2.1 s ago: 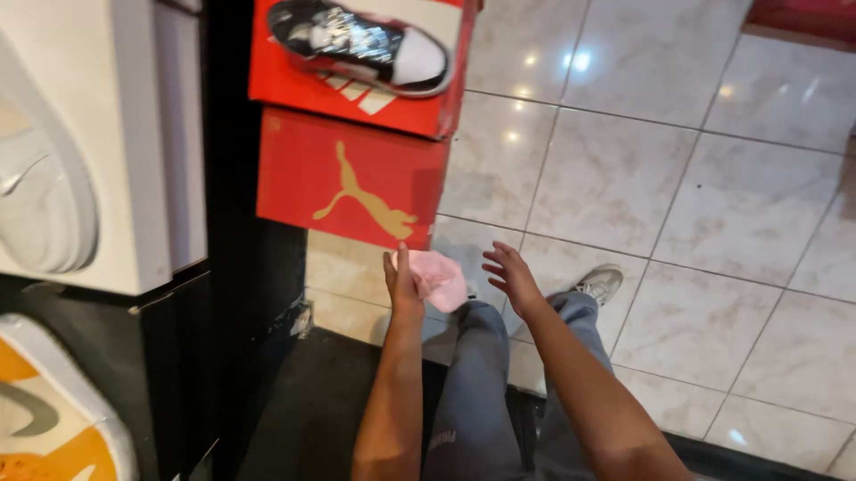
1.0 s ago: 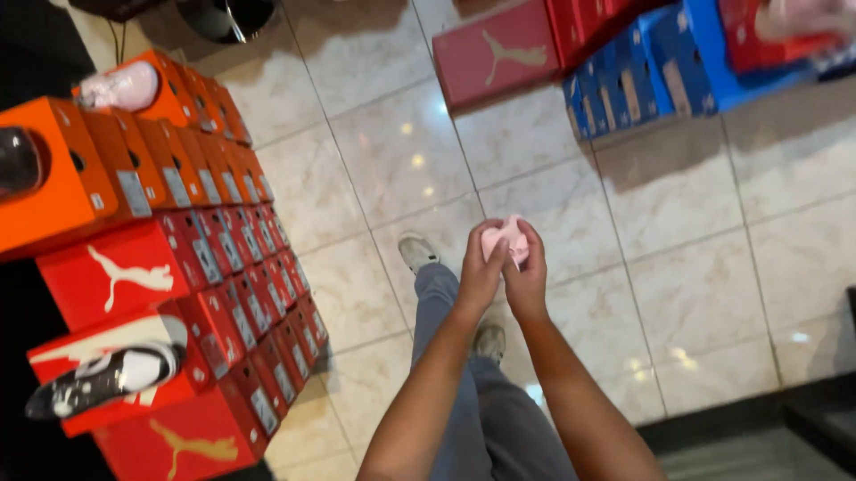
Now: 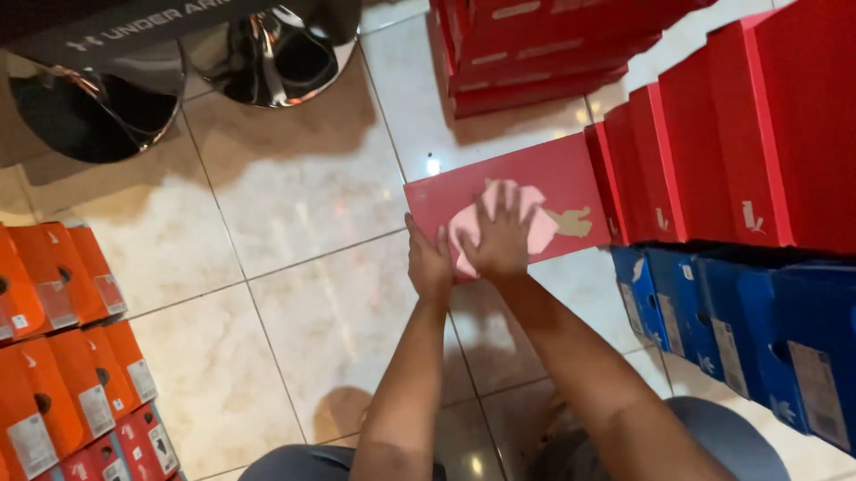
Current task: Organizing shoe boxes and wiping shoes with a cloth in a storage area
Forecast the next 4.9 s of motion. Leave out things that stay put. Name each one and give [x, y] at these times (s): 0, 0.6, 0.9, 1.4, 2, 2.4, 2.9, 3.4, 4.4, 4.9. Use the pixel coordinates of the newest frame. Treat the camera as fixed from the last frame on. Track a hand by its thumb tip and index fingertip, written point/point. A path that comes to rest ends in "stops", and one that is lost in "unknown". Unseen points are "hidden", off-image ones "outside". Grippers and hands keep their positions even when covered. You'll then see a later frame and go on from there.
pink cloth: [503, 224] [413, 204] [494, 173] [548, 172] [561, 174] [601, 262] [452, 333] [397, 222] [386, 204] [396, 232]
red Puma shoe box with gold logo: [508, 207] [502, 229] [498, 235] [493, 232] [499, 231] [503, 225] [503, 222] [497, 219] [491, 218] [499, 222]
left hand: [444, 229]/[409, 216] [433, 242]/[399, 227] [433, 241]/[400, 225] [432, 242]/[401, 225] [438, 239]/[406, 224] [441, 237]/[409, 221] [439, 234]/[409, 215] [410, 215]/[421, 206] [415, 202]/[380, 189] [399, 237]/[402, 220]
right hand: [463, 233]/[479, 195] [398, 186]/[424, 185] [478, 173]/[497, 179] [514, 179]/[525, 147] [561, 174]/[589, 151] [601, 258]/[591, 243] [445, 306]/[442, 313] [492, 219]/[509, 173] [541, 186]/[575, 168] [623, 210]/[624, 199]

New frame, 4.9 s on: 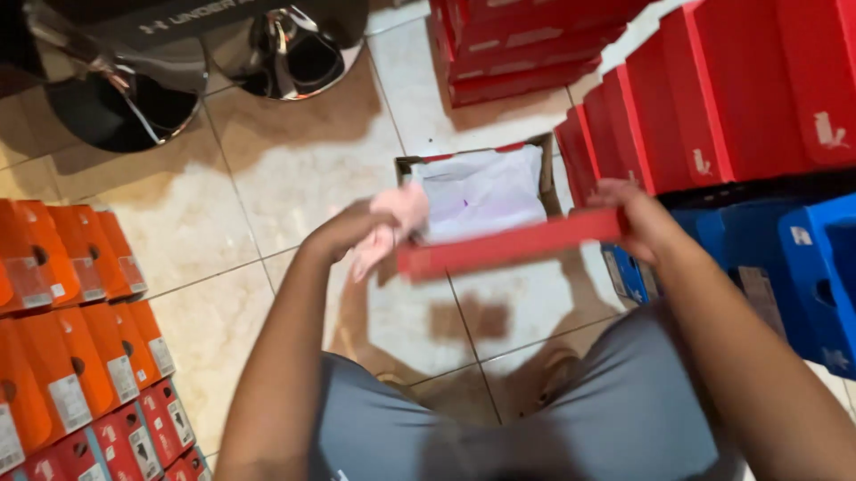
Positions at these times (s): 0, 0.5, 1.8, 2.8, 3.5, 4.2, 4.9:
pink cloth: [391, 223] [544, 275] [475, 284] [393, 282] [322, 420] hidden hidden
red Puma shoe box with gold logo: [488, 214] [493, 245] [485, 267] [472, 227] [469, 316] hidden hidden
left hand: [394, 227]/[396, 213] [544, 268]/[542, 248] [483, 288]/[491, 274] [418, 233]/[392, 236] [343, 350]/[338, 322] unknown
right hand: [600, 192]/[603, 186] [604, 284]/[585, 225] [593, 283]/[572, 238] [523, 218]/[542, 220] [585, 323]/[593, 273] unknown

